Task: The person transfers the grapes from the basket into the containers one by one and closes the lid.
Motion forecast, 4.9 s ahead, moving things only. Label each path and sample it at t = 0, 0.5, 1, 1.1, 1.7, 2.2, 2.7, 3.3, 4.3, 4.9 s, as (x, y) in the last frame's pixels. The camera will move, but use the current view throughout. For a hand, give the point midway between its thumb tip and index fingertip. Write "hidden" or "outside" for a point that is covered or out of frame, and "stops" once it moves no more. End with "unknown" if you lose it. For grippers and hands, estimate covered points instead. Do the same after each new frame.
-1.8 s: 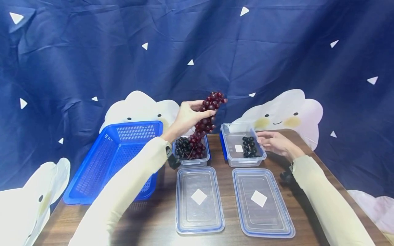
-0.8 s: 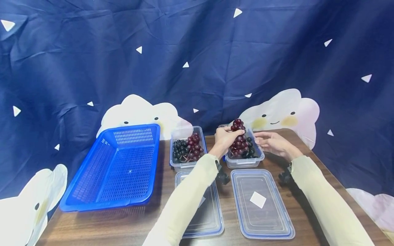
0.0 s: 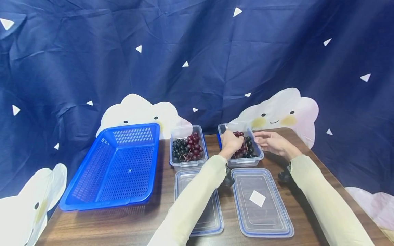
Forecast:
clear plastic lid with blue seal: (260, 201) (260, 201) (260, 201) (260, 201) (260, 201) (260, 201) (260, 201) (261, 201) (265, 188) (253, 147)
left hand: (243, 138) (241, 140) (235, 130) (233, 129) (228, 150) (241, 195) (240, 196) (241, 200) (241, 185) (234, 145)
right hand: (257, 139) (257, 139) (258, 139) (257, 139) (265, 141) (279, 168) (285, 189) (284, 196) (295, 183) (277, 145)

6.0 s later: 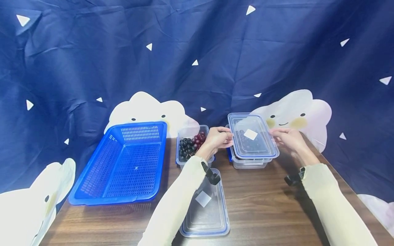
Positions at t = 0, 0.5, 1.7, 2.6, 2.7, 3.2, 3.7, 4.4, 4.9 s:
left hand: (237, 134) (238, 130) (232, 136) (235, 139) stops
right hand: (272, 132) (276, 125) (264, 135) (266, 136) (267, 136) (266, 139) (266, 139) (266, 139) (267, 143)

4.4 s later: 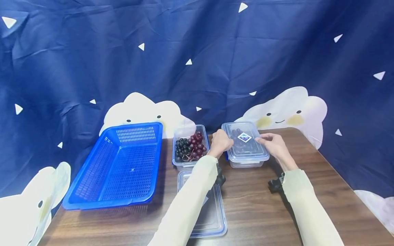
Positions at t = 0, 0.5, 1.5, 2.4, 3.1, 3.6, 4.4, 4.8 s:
left hand: (232, 141) (232, 141) (234, 142) (232, 141) (233, 142) (230, 141) (186, 195) (184, 198)
right hand: (262, 137) (263, 142) (264, 140) (264, 140) (264, 139) (261, 134) (230, 191) (227, 199)

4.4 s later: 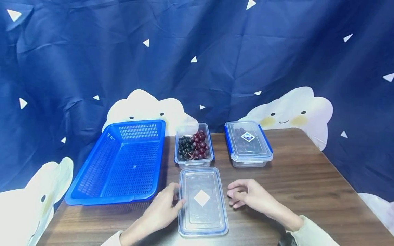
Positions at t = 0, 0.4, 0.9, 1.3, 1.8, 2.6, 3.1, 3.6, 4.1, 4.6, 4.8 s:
clear plastic lid with blue seal: (203, 200) (203, 200) (205, 202) (210, 195) (206, 156) (199, 132) (196, 134) (195, 131) (196, 116) (193, 133) (194, 135)
left hand: (188, 194) (186, 197) (185, 204) (191, 198) (187, 155) (178, 136) (179, 136) (175, 134) (179, 124) (179, 133) (180, 136)
right hand: (232, 191) (229, 198) (229, 200) (235, 192) (233, 156) (220, 128) (217, 131) (217, 128) (220, 117) (213, 131) (212, 134)

